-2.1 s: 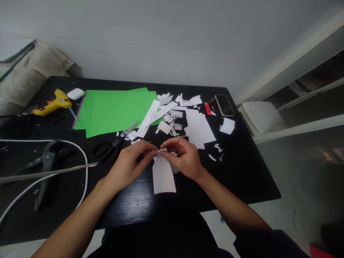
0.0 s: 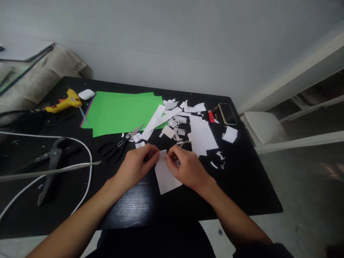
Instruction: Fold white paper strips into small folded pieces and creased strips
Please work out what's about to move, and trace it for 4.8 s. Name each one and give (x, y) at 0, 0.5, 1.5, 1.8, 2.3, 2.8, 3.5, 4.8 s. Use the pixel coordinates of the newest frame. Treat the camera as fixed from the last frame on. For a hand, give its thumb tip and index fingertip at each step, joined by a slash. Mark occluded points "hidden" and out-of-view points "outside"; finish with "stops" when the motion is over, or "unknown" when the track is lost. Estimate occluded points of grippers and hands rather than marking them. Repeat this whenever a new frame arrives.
white fan-shaped paper piece: (167, 174) (168, 174) (170, 176) (169, 179) (167, 185) (158, 170) (162, 178) (156, 145)
left hand: (159, 154)/(159, 155) (159, 154)/(159, 155) (158, 157)/(164, 155) (160, 159)/(163, 157) (157, 163)/(161, 163) (158, 153)/(157, 154) (159, 157)/(157, 155) (159, 157)/(159, 154)
right hand: (166, 157)/(169, 161) (166, 156)/(167, 160) (166, 157)/(165, 158) (165, 159)/(165, 160) (162, 163)/(163, 163) (163, 163)/(160, 149) (162, 163)/(159, 159) (163, 160)/(163, 145)

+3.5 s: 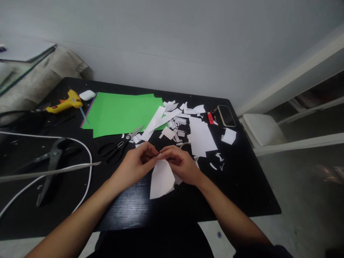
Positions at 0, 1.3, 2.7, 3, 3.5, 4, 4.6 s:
white fan-shaped paper piece: (162, 178) (157, 146) (150, 164) (155, 167) (159, 166) (166, 189) (165, 187)
left hand: (159, 158)/(157, 156) (159, 158)/(159, 155) (156, 163)/(161, 157) (156, 163)/(161, 158) (157, 167)/(165, 161) (161, 165)/(157, 165) (157, 171)/(157, 174)
right hand: (162, 164)/(159, 160) (163, 161)/(164, 146) (166, 159)/(168, 155) (173, 158)/(168, 156) (164, 161)/(163, 157) (165, 162)/(161, 161) (163, 168)/(159, 165)

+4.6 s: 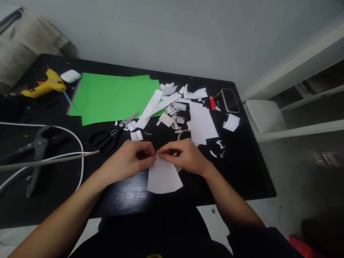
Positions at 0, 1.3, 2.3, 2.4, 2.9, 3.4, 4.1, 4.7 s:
white fan-shaped paper piece: (163, 176) (147, 171) (151, 187) (151, 187) (151, 186) (158, 193) (151, 173) (148, 158)
left hand: (154, 160)/(153, 163) (156, 162)/(155, 166) (151, 167)/(151, 173) (151, 168)/(151, 174) (151, 169)/(151, 174) (153, 169)/(155, 167) (155, 158)/(156, 158) (158, 155)/(158, 147)
right hand: (160, 157)/(155, 154) (163, 160)/(156, 160) (161, 166)/(157, 167) (162, 166)/(157, 168) (162, 166)/(156, 170) (161, 167)/(159, 161) (172, 156)/(160, 142) (167, 142)/(162, 142)

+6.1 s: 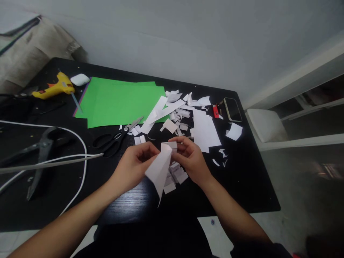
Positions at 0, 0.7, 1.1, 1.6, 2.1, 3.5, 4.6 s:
white fan-shaped paper piece: (160, 168) (172, 141) (166, 150) (168, 153) (143, 145) (176, 178) (185, 175)
left hand: (167, 161)/(161, 160) (164, 154)/(163, 161) (164, 154)/(162, 160) (166, 155)/(159, 159) (166, 148)/(164, 154) (157, 157)/(165, 156) (157, 159)/(161, 157)
right hand: (167, 153)/(170, 143) (166, 151)/(164, 146) (163, 156)/(168, 138) (166, 153)/(163, 148) (166, 151)/(166, 143) (171, 156)/(169, 154) (168, 162)/(168, 157)

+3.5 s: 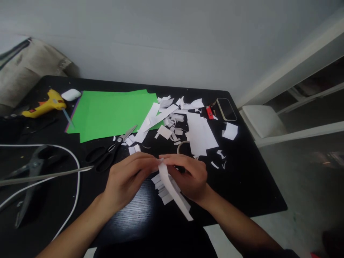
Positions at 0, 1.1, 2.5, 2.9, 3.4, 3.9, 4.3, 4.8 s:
white fan-shaped paper piece: (172, 188) (181, 184) (151, 192) (148, 190) (149, 189) (149, 186) (148, 190) (148, 199)
left hand: (152, 167)/(159, 166) (152, 169)/(155, 167) (157, 168)/(155, 173) (157, 170)/(155, 174) (156, 173)/(154, 177) (157, 173)/(158, 175) (156, 174)/(157, 177) (152, 174)/(156, 176)
right hand: (166, 164)/(162, 164) (161, 172)/(162, 166) (163, 167)/(157, 166) (164, 168)/(156, 168) (163, 171)/(157, 172) (163, 173)/(158, 173) (161, 174)/(156, 172) (162, 173)/(160, 171)

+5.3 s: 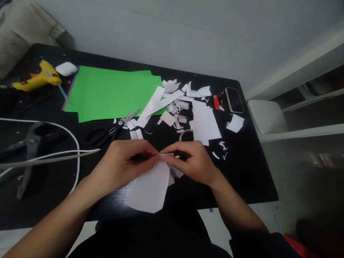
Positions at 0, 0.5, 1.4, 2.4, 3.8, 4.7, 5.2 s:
white fan-shaped paper piece: (151, 185) (149, 178) (151, 164) (147, 168) (167, 168) (169, 171) (171, 177)
left hand: (157, 156)/(158, 158) (158, 158)/(158, 158) (157, 150)/(156, 150) (160, 152)/(158, 147) (154, 149)/(159, 147) (157, 151)/(163, 148) (159, 154)/(164, 152)
right hand: (162, 158)/(159, 155) (162, 158)/(157, 153) (170, 152)/(162, 141) (165, 153)/(163, 134) (171, 147)/(165, 150) (169, 150)/(164, 153) (164, 152)/(164, 157)

